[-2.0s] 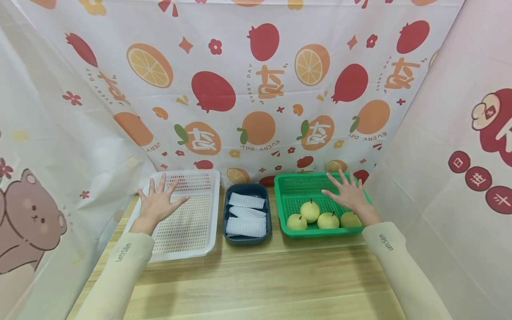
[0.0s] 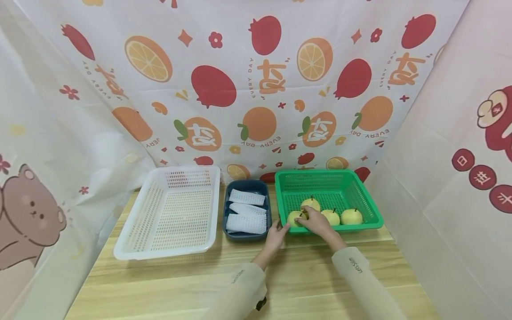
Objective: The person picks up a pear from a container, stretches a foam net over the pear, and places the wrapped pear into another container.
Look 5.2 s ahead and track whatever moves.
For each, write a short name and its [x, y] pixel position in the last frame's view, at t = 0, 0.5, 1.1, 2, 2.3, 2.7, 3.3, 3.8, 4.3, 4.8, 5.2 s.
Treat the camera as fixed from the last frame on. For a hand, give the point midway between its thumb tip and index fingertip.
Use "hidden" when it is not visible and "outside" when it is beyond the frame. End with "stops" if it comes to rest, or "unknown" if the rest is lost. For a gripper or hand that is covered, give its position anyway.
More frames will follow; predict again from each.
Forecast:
yellow pear: [296, 219] [295, 219] [295, 218] [296, 217] [296, 217] [296, 216] [297, 210] [296, 207] [281, 216] [267, 227] [260, 243]
yellow pear: [310, 206] [310, 206] [309, 203] [304, 197] stops
left hand: [271, 222] [275, 223] [277, 223] [276, 223] [277, 223] [276, 223] [274, 221] [271, 210] [267, 214] [254, 226] [246, 243]
right hand: [284, 214] [284, 216] [281, 217] [282, 217] [283, 218] [283, 216] [283, 207] [281, 204] [266, 212] [255, 224] [248, 243]

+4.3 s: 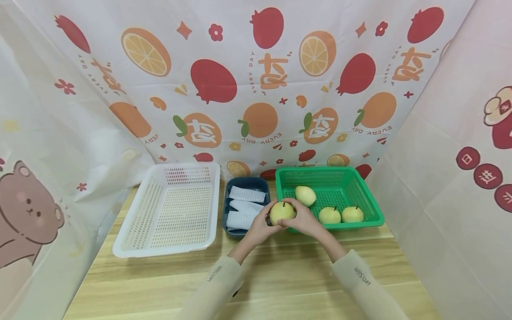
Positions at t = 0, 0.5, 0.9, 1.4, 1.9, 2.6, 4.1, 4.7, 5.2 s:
yellow pear: [282, 214] [269, 226] [260, 242] [258, 252] [257, 256] stops
left hand: [267, 213] [254, 224] [247, 242] [244, 252] [243, 257] [243, 258] [245, 256] [219, 233] [209, 226]
right hand: [266, 210] [256, 222] [248, 241] [245, 252] [243, 256] [243, 257] [245, 257] [247, 256] [251, 236]

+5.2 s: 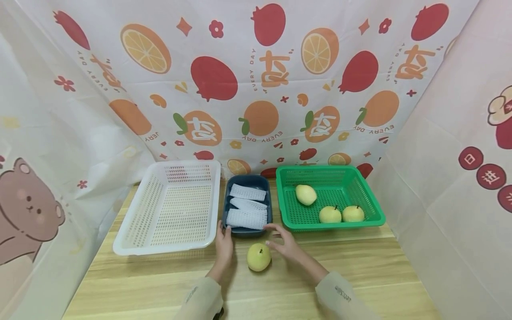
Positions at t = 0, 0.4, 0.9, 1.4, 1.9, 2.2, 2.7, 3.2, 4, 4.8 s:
white foam net sleeve: [246, 219] [246, 219] [246, 219] [244, 218] [243, 217] [243, 217] [243, 216] [244, 208] [249, 205] [253, 208]
right hand: [252, 235] [242, 222] [236, 217] [236, 219] [236, 218] [237, 218] [236, 217] [237, 214] [243, 211] [245, 214]

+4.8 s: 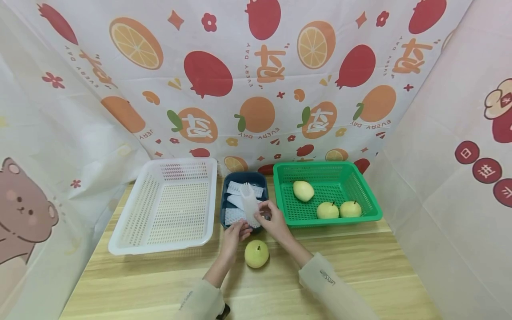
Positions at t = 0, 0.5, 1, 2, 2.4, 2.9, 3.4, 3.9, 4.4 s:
white foam net sleeve: [250, 206] [252, 212] [253, 214] [254, 218] [256, 225] [256, 232] [257, 246] [256, 251] [256, 252]
left hand: [231, 221] [235, 225] [237, 224] [234, 223] [239, 226] [233, 223] [237, 234] [230, 244] [230, 242]
right hand: [243, 212] [243, 218] [247, 218] [247, 217] [247, 220] [247, 221] [246, 234] [248, 238] [249, 238]

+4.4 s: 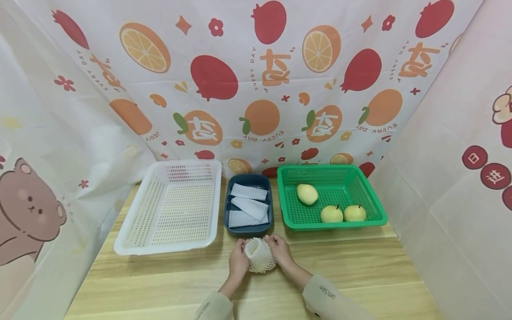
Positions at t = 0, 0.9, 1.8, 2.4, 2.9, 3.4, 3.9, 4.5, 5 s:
yellow pear: [259, 258] [260, 258] [259, 258] [259, 258] [259, 258] [259, 256] [259, 255] [255, 230] [255, 223]
white foam net sleeve: [259, 254] [261, 255] [259, 256] [259, 256] [259, 255] [259, 253] [259, 252] [255, 228] [254, 221]
left hand: [234, 244] [232, 246] [230, 247] [229, 248] [243, 257] [245, 257] [245, 255] [240, 229] [237, 218]
right hand: [253, 241] [256, 245] [258, 247] [260, 245] [256, 254] [249, 258] [249, 257] [249, 228] [248, 223]

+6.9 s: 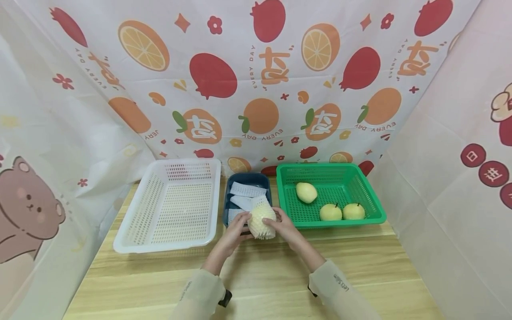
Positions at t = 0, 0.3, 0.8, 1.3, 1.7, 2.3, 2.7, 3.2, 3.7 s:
yellow pear: [262, 222] [262, 221] [262, 222] [262, 223] [262, 225] [259, 227] [253, 225] [213, 204] [188, 210]
white foam net sleeve: [262, 220] [262, 220] [262, 221] [262, 221] [262, 222] [258, 226] [253, 223] [209, 202] [185, 207]
left hand: [237, 215] [238, 217] [240, 218] [242, 225] [244, 224] [240, 223] [236, 221] [196, 203] [169, 207]
right hand: [253, 213] [254, 213] [254, 214] [253, 220] [253, 221] [250, 221] [260, 213] [248, 227] [202, 236]

